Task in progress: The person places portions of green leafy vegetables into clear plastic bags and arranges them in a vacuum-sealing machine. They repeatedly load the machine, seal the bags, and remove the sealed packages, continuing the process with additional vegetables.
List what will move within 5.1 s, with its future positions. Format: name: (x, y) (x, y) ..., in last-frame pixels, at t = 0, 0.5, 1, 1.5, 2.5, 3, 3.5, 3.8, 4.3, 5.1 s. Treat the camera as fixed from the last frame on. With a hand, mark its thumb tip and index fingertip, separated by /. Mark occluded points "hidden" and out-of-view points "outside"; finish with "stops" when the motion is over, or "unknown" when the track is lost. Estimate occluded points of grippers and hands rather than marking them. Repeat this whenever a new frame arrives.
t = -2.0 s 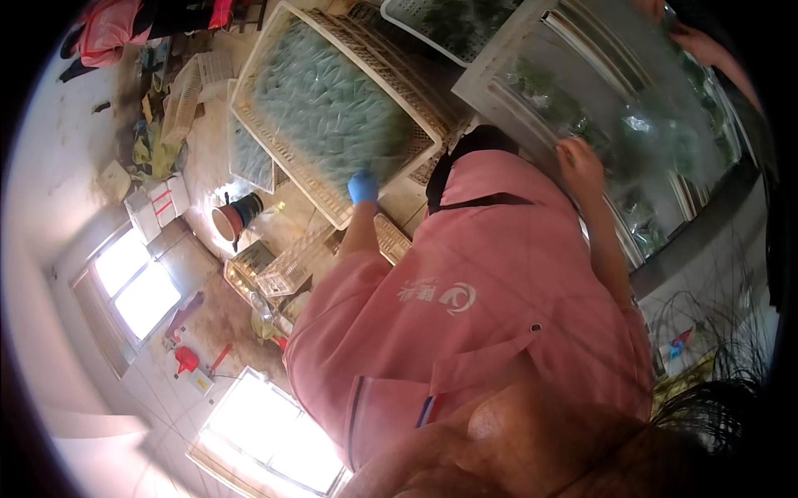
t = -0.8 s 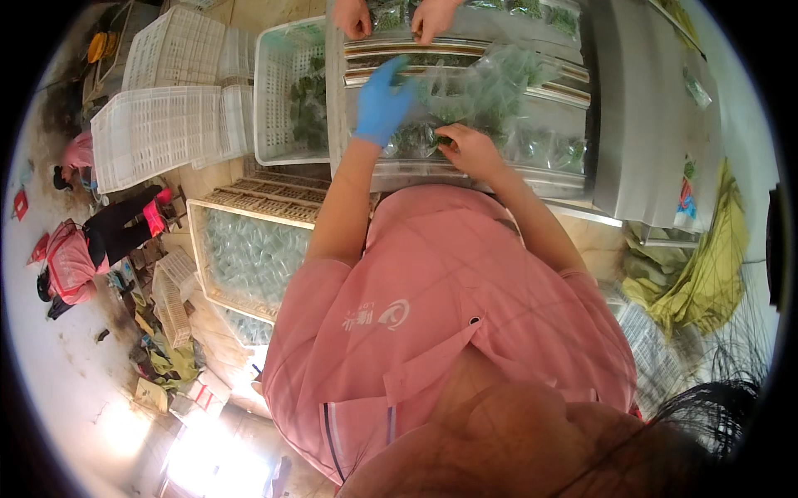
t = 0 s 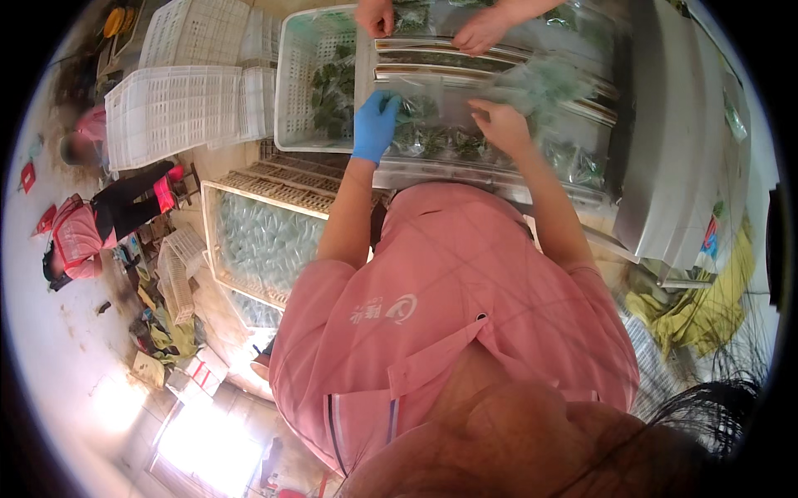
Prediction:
clear bag of greens: hidden hidden hidden hidden (484, 133) (473, 120) (454, 120) (447, 113) (443, 107) hidden
left hand: (397, 99)/(395, 97) (388, 110)/(386, 108) (388, 98)/(384, 94) (400, 89)/(388, 77) (479, 139)/(479, 122) (456, 118)/(456, 114) (437, 106)/(429, 101) (430, 91)/(423, 84) (428, 77)/(418, 73) (501, 98)/(500, 87)
right hand: (476, 114)/(472, 102) (433, 95)/(433, 94) (452, 87)/(450, 85) (442, 96)/(440, 92) (512, 140)/(517, 138) (497, 124)/(497, 107) (476, 116)/(472, 110) (473, 109)/(473, 102) (452, 115)/(469, 90) (511, 144)/(516, 141)

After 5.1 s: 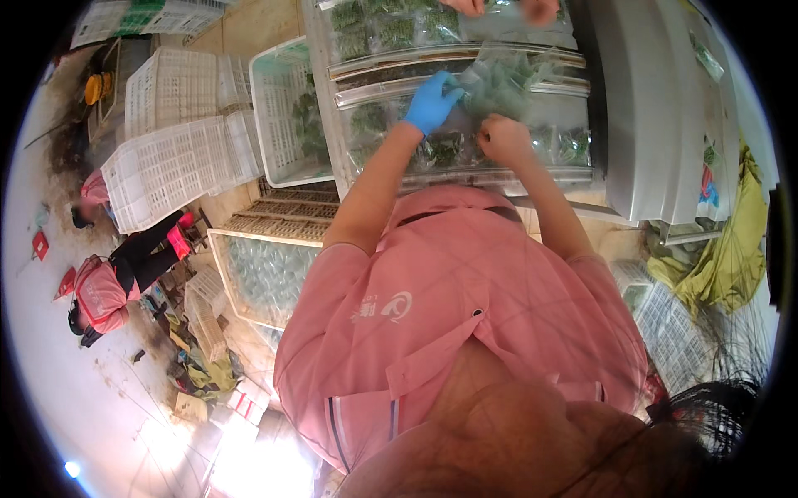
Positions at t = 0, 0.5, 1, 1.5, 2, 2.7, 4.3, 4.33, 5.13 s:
clear bag of greens: (471, 102) (444, 122) (452, 111) (451, 106) hidden hidden hidden hidden hidden
clear bag of greens: hidden hidden hidden hidden (477, 90) (486, 121) (491, 121) (491, 120) (497, 114)
left hand: (459, 92)/(457, 82) (427, 112)/(421, 109) (431, 90)/(426, 82) (426, 77)/(419, 76) (468, 77)/(458, 63) (458, 112)/(454, 109) (463, 99)/(455, 87) (465, 101)/(457, 91) (473, 89)/(462, 82)
right hand: (482, 136)/(487, 131) (474, 118)/(473, 106) (490, 112)/(474, 88) (497, 113)/(488, 91) (540, 137)/(568, 143) (527, 116)/(522, 110) (575, 110)/(571, 108) (576, 112)/(572, 110) (574, 130)/(572, 126)

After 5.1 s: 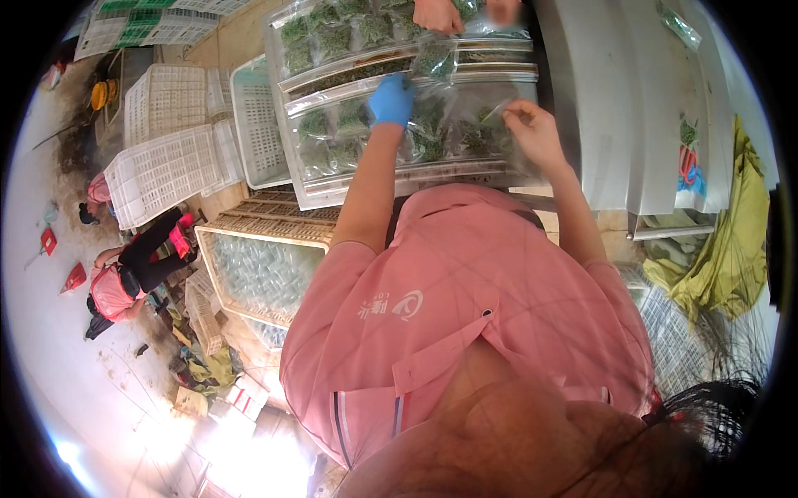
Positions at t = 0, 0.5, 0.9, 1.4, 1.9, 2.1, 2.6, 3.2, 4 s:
clear bag of greens: (495, 127) (483, 129) (481, 129) (475, 122) (474, 110) (474, 103) (475, 99) hidden hidden
clear bag of greens: (435, 60) (435, 60) (435, 60) (435, 60) (435, 60) (435, 60) (435, 60) (427, 52) (511, 102)
left hand: (414, 87)/(404, 82) (419, 84)/(409, 79) (405, 74)/(397, 75) (450, 118)/(446, 106) (453, 89)/(447, 87) (450, 81)/(443, 77) (448, 73)/(441, 68) (406, 61)/(403, 56) (487, 89)/(488, 88)
right hand: (507, 115)/(507, 112) (499, 118)/(499, 115) (503, 121)/(503, 116) (496, 115)/(496, 112) (493, 98)/(504, 100) (494, 98)/(508, 101) (494, 114)/(507, 122) (447, 56)/(442, 56) (525, 113)/(526, 109)

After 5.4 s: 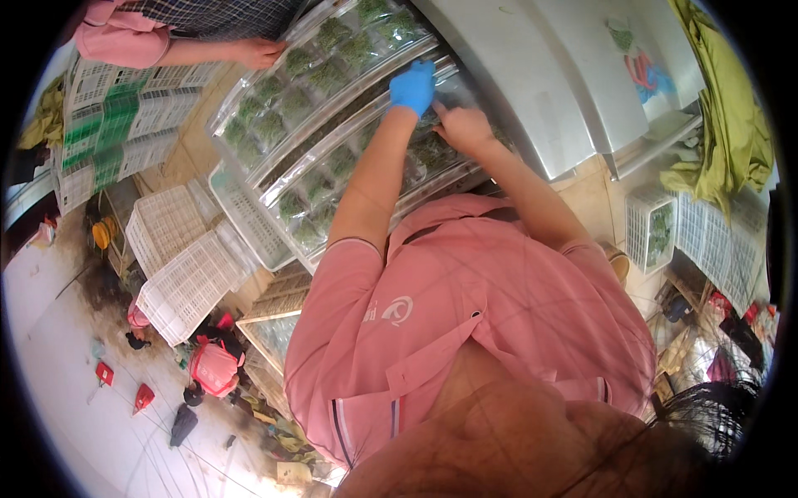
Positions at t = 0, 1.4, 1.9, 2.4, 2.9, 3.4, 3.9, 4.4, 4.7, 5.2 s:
steel vacuum sealer lid: (567, 68) (567, 68) (567, 68) (567, 68) (574, 55) (557, 37) (440, 152) (338, 144) (347, 144) (343, 115)
clear bag of greens: (451, 97) (435, 95) (444, 96) (444, 96) (444, 96) (444, 96) hidden hidden hidden hidden
clear bag of greens: hidden hidden hidden (611, 12) (621, 28) (621, 28) (621, 28) (621, 28) (621, 28) (351, 173)
left hand: (430, 78)/(431, 71) (407, 80)/(398, 81) (340, 110)/(332, 108) (351, 120)/(346, 119) (379, 163)/(376, 153) (387, 235)/(385, 227) (379, 266)/(374, 261) (393, 309)/(390, 304) (358, 293)/(349, 281) (321, 150)/(308, 134)
right hand: (438, 128)/(436, 105) (436, 115)/(448, 88) unknown

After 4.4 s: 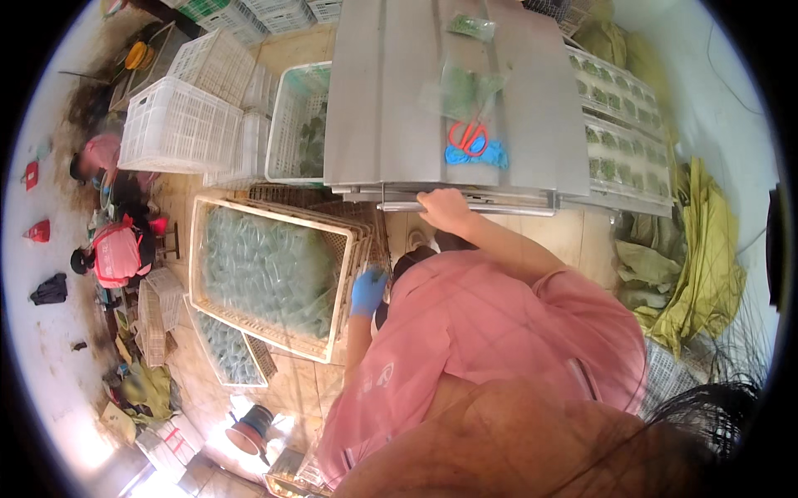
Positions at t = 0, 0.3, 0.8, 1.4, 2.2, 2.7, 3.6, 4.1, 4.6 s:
steel vacuum sealer lid: (455, 97) (454, 106) (498, 79) stops
left hand: (385, 272)/(381, 268) (412, 195)/(408, 182) (464, 79)/(456, 68) (591, 160)/(594, 144) (583, 135)/(574, 123) (583, 135)/(570, 125) (618, 154)/(607, 146) (618, 152)/(607, 144) (605, 155)/(594, 147)
right hand: (423, 214)/(427, 204) (420, 216)/(423, 207) (679, 339)/(679, 334) (738, 320)/(745, 306) (755, 231)/(753, 214) (757, 207)/(752, 190) (758, 222)/(762, 195) (761, 199)/(761, 185) (725, 173)/(721, 158)

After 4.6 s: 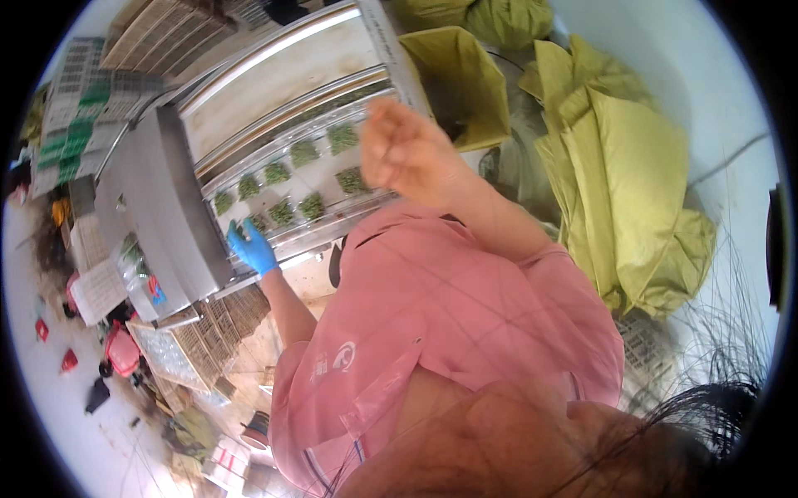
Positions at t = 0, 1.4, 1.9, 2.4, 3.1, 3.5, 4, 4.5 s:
bunch of sealed vegetable packs: (277, 172) (277, 172) (322, 153) (379, 151) hidden hidden hidden hidden
bunch of sealed vegetable packs: (312, 205) (312, 205) (312, 205) (312, 205) (312, 205) (311, 214) (328, 212) (336, 214)
left hand: (246, 221)/(233, 221) (228, 193)/(210, 200) (304, 171)/(278, 163) (362, 170)/(351, 136) (398, 198)/(391, 172) (275, 235)/(245, 228) (317, 225)/(276, 207) (324, 232)/(300, 216)
right hand: (387, 161)/(367, 117) (358, 134)/(353, 116) (371, 152)/(366, 122) (406, 170)/(396, 134) (448, 145)/(457, 133) (396, 180)/(401, 156) (367, 179)/(359, 162) (360, 179)/(360, 148)

